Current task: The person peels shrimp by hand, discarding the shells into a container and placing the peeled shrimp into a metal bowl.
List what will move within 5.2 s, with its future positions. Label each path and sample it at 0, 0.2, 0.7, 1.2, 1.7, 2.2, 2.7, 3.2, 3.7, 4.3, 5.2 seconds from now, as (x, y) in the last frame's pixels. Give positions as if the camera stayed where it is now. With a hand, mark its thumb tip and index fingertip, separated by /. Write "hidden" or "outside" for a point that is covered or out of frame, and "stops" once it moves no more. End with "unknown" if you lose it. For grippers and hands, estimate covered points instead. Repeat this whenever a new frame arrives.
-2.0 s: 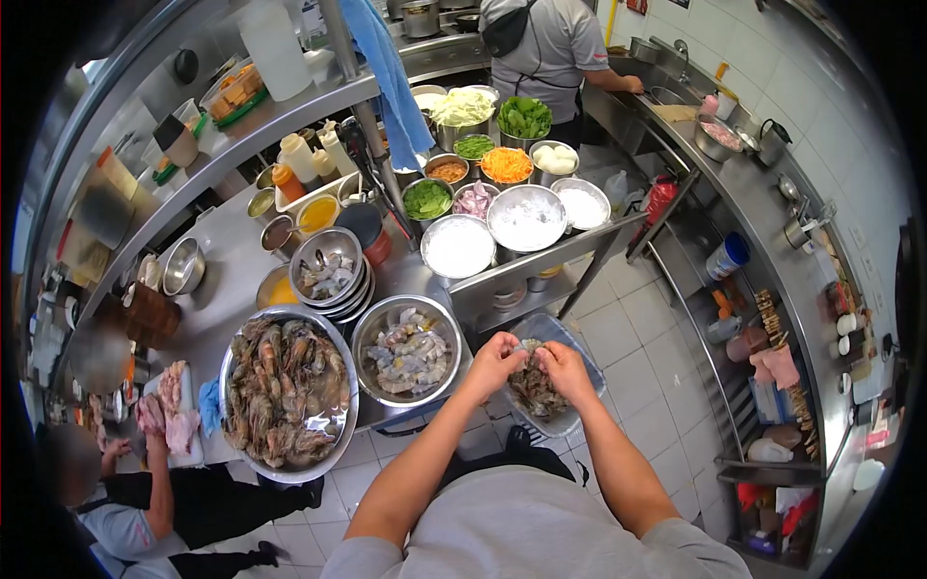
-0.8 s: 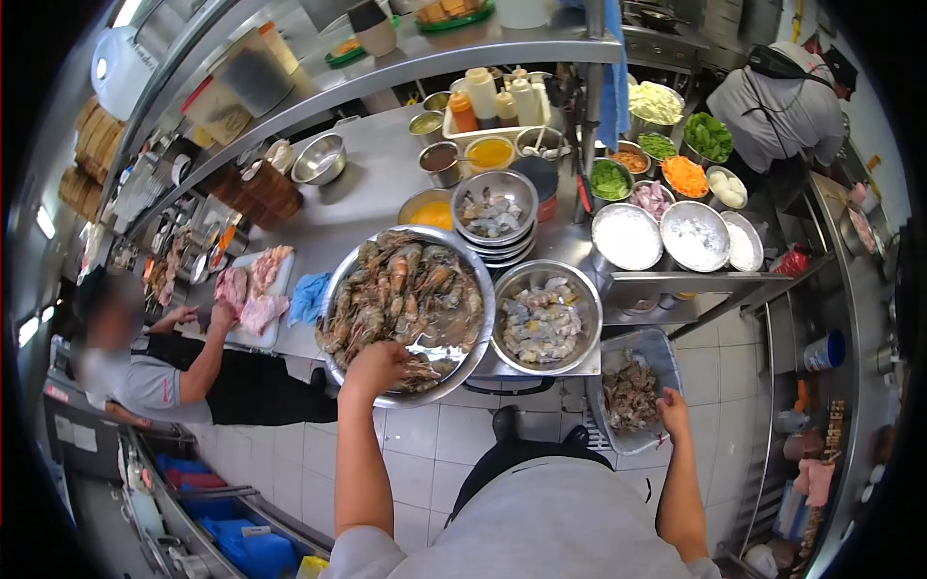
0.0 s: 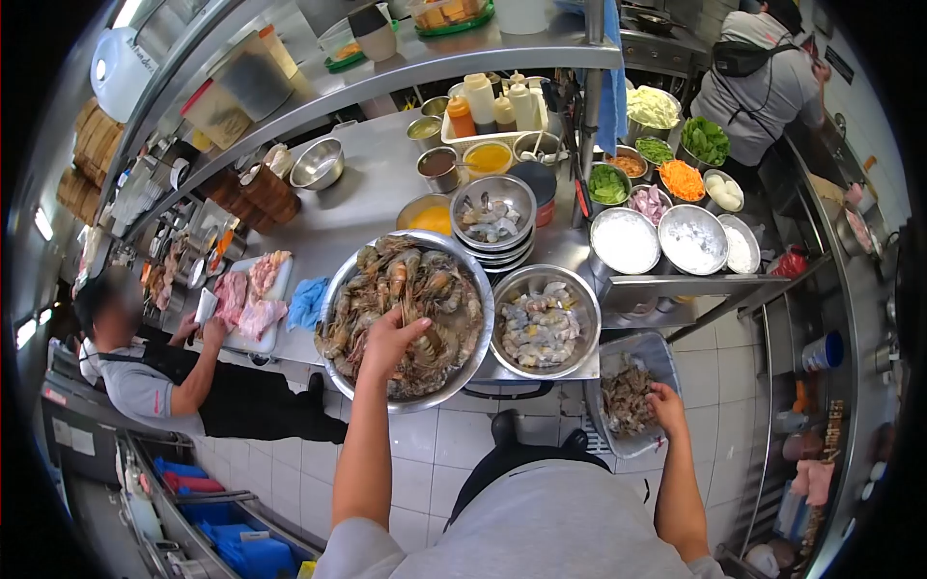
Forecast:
raw shrimp: hidden hidden hidden (463, 326) (679, 362) (697, 371) (686, 368) (689, 376) (681, 357) (684, 360) (550, 316)
left hand: (428, 321)/(426, 311) (426, 297)/(414, 285) (466, 348)/(452, 325) (466, 330)/(470, 312) (656, 374)/(673, 352) (673, 369)/(695, 354) (668, 371)/(674, 352) (663, 381)/(676, 367) (668, 363)/(675, 349) (666, 361)/(668, 352) (547, 316)/(538, 288)
right hand: (649, 394)/(650, 383) (650, 394)/(652, 383) (645, 396)/(647, 385) (637, 379)/(635, 367) (672, 358)/(668, 350) (676, 371)/(674, 378) (669, 366)/(671, 369) (674, 373)/(673, 375) (684, 372)/(690, 354) (675, 367)/(668, 375) (674, 397)/(691, 375)

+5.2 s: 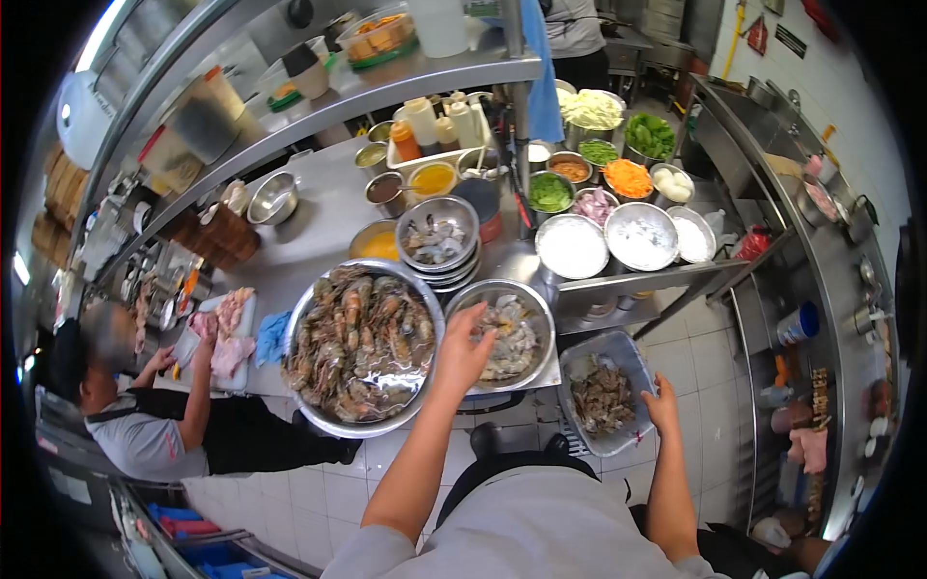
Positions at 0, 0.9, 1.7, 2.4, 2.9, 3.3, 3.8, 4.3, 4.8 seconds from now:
raw shrimp: hidden (418, 331) (638, 357) (636, 359) (638, 365) (640, 371) (634, 363) (615, 368) (615, 370)
left hand: (494, 331)/(482, 304) (403, 361)/(416, 352) (623, 358)/(642, 340) (627, 365)/(633, 347) (636, 373)/(649, 355) (635, 382)/(650, 358) (628, 363)/(639, 332) (616, 360)/(615, 366) (618, 361)/(617, 368)
right hand: (643, 392)/(657, 368) (599, 363)/(602, 341) (629, 361)/(632, 365) (631, 362)/(631, 359) (640, 362)/(630, 358) (656, 348)/(650, 350) (634, 377)/(635, 346) (616, 375)/(616, 358) (622, 365)/(621, 359)

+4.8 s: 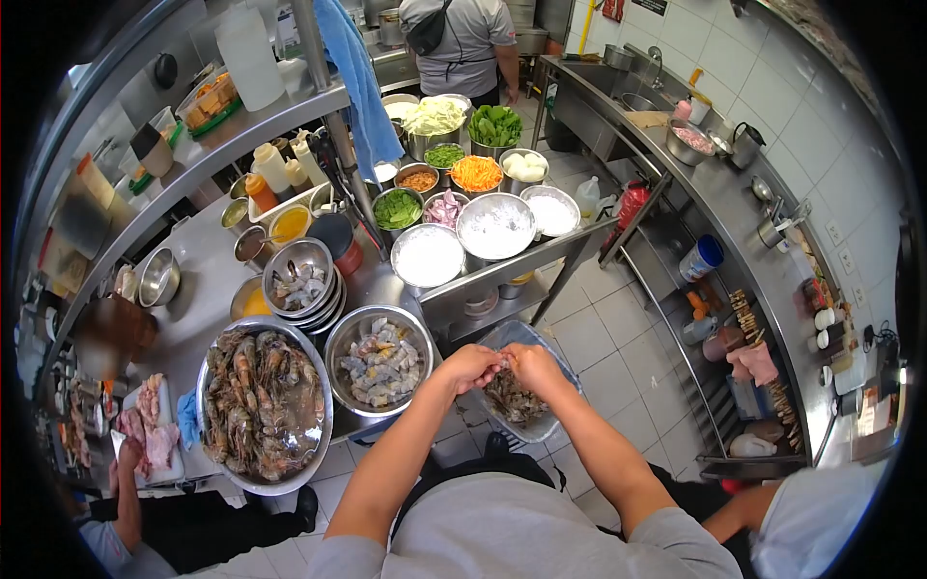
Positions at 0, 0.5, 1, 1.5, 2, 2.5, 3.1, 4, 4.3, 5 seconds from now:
raw shrimp: (503, 362) (500, 363) (514, 367) (502, 357) (493, 355) (492, 355) (496, 355) (464, 370) hidden hidden
left hand: (502, 353)/(504, 359) (498, 351)/(502, 357) (503, 350)/(505, 352) (499, 344)/(487, 328) (489, 355)/(493, 348) (486, 348)/(493, 339) (495, 353)/(497, 348) (462, 363)/(466, 353) (393, 350)/(386, 329) (320, 415)/(312, 404)
right hand: (509, 355)/(506, 349) (507, 361)/(503, 350) (513, 342)/(511, 345) (508, 345)/(507, 348) (496, 352)/(502, 351) (499, 365)/(497, 357) (506, 358)/(508, 350) (535, 346)/(535, 342) (534, 377)/(531, 358) (516, 381)/(513, 374)

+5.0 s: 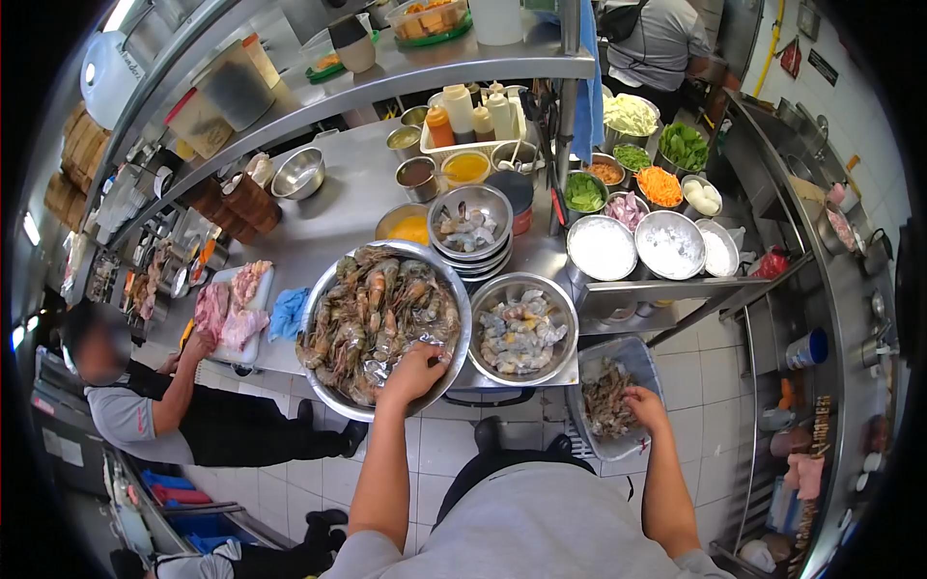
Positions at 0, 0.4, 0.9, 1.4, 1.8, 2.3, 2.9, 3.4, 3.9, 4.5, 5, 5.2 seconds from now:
raw shrimp: (437, 356) (439, 362) (546, 339) (643, 368) (643, 366) (646, 366) (639, 378) (635, 359) (635, 365) (620, 357) hidden hidden
left hand: (445, 361)/(438, 347) (442, 366)/(436, 357) (545, 339)/(551, 323) (626, 369)/(649, 353) (641, 369)/(643, 353) (642, 368)/(650, 353) (637, 383)/(645, 371) (639, 357)/(638, 348) (627, 368)/(624, 359) (611, 361)/(608, 349) (517, 318)/(511, 299) (471, 307)/(466, 288)
right hand: (626, 397)/(625, 389) (624, 394)/(622, 386) (596, 371)/(601, 335) (633, 374)/(631, 376) (643, 370)/(642, 370) (644, 366)/(643, 367) (668, 363)/(666, 363) (644, 376)/(631, 373) (645, 370)/(641, 376) (664, 356)/(663, 360) (643, 404)/(659, 383) (637, 402)/(649, 381)

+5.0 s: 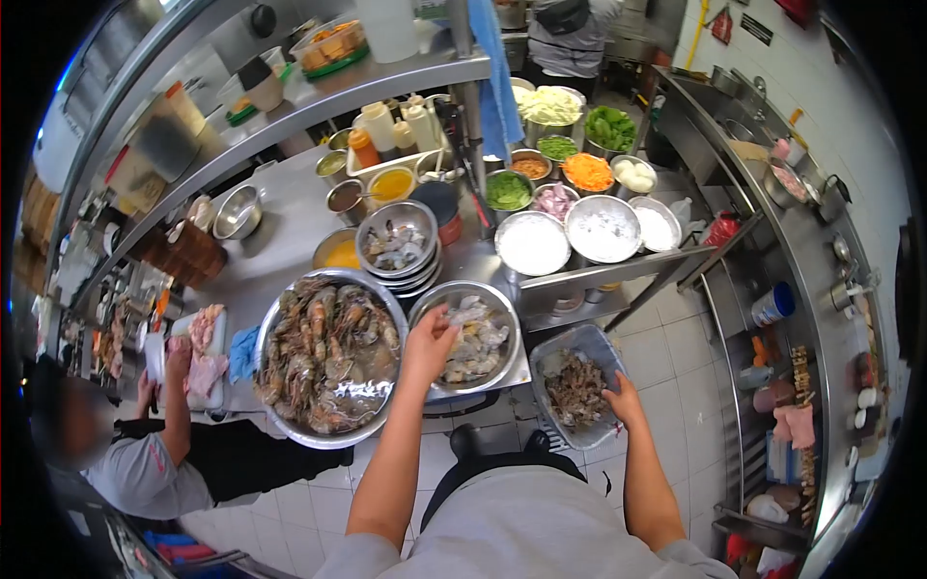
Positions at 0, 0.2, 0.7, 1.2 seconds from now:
left hand: (453, 327)/(445, 309) (402, 324)/(396, 306) (378, 350)/(370, 342) (377, 338)/(378, 331)
right hand: (604, 390)/(618, 366) (598, 389)/(607, 366) (587, 382)/(588, 370) (574, 379)/(574, 368)

